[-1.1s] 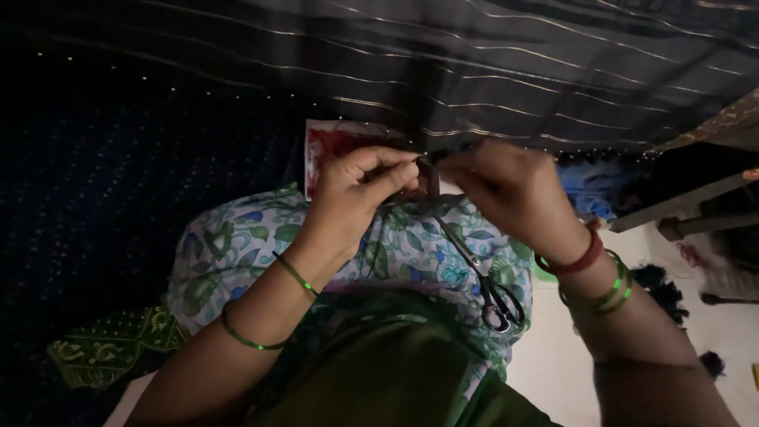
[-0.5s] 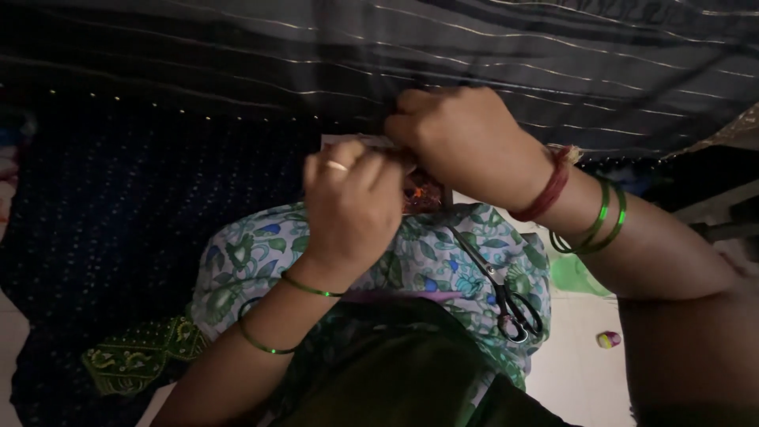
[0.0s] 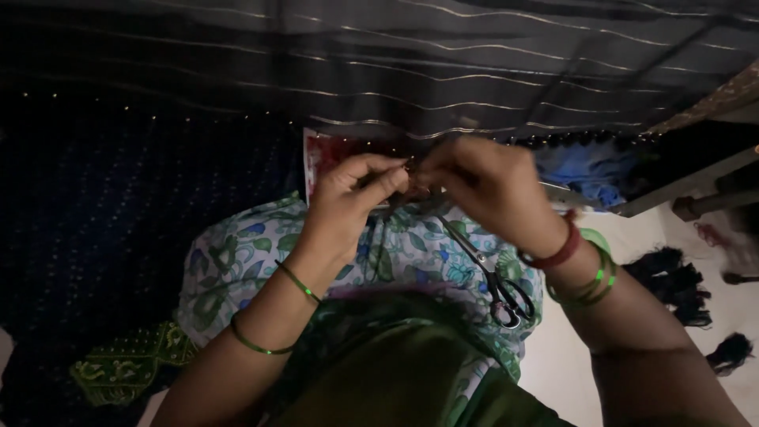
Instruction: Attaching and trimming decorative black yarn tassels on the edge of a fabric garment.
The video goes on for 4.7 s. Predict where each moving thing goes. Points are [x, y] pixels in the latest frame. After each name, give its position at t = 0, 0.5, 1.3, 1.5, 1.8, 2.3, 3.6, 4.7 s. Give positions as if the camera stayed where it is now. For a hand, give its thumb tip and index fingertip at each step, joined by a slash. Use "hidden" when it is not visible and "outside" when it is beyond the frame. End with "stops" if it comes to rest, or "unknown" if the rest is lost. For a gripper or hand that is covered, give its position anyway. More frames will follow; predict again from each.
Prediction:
black yarn tassel: [406, 185] [383, 176] [409, 176] [409, 175] [410, 182] [399, 176] hidden [415, 179]
left hand: [398, 174]/[404, 166] [403, 177]/[398, 166] [407, 169]/[408, 158] [410, 177]/[397, 167] [399, 156]/[401, 160] [390, 163]/[383, 160] [408, 172]/[407, 170] [421, 205]/[418, 191]
right hand: [425, 181]/[427, 163] [433, 166]/[413, 155] [424, 158]/[421, 158] [423, 158]/[416, 157] [422, 163]/[415, 163] [414, 163]/[412, 158] [427, 172]/[411, 156] [423, 183]/[421, 177]

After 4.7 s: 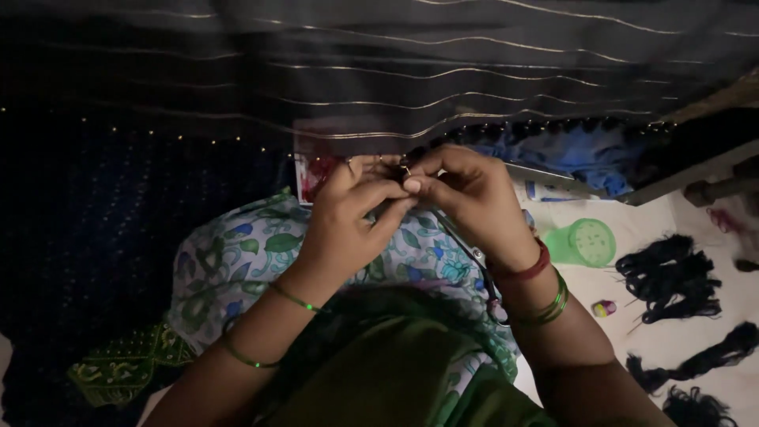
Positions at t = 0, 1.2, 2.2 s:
black yarn tassel: [407, 178] [387, 186] [388, 185]
left hand: [412, 205]/[410, 191] [384, 157]/[376, 164] [385, 175]/[389, 172]
right hand: [416, 182]/[414, 175] [441, 182]/[414, 171] [404, 175]/[387, 154]

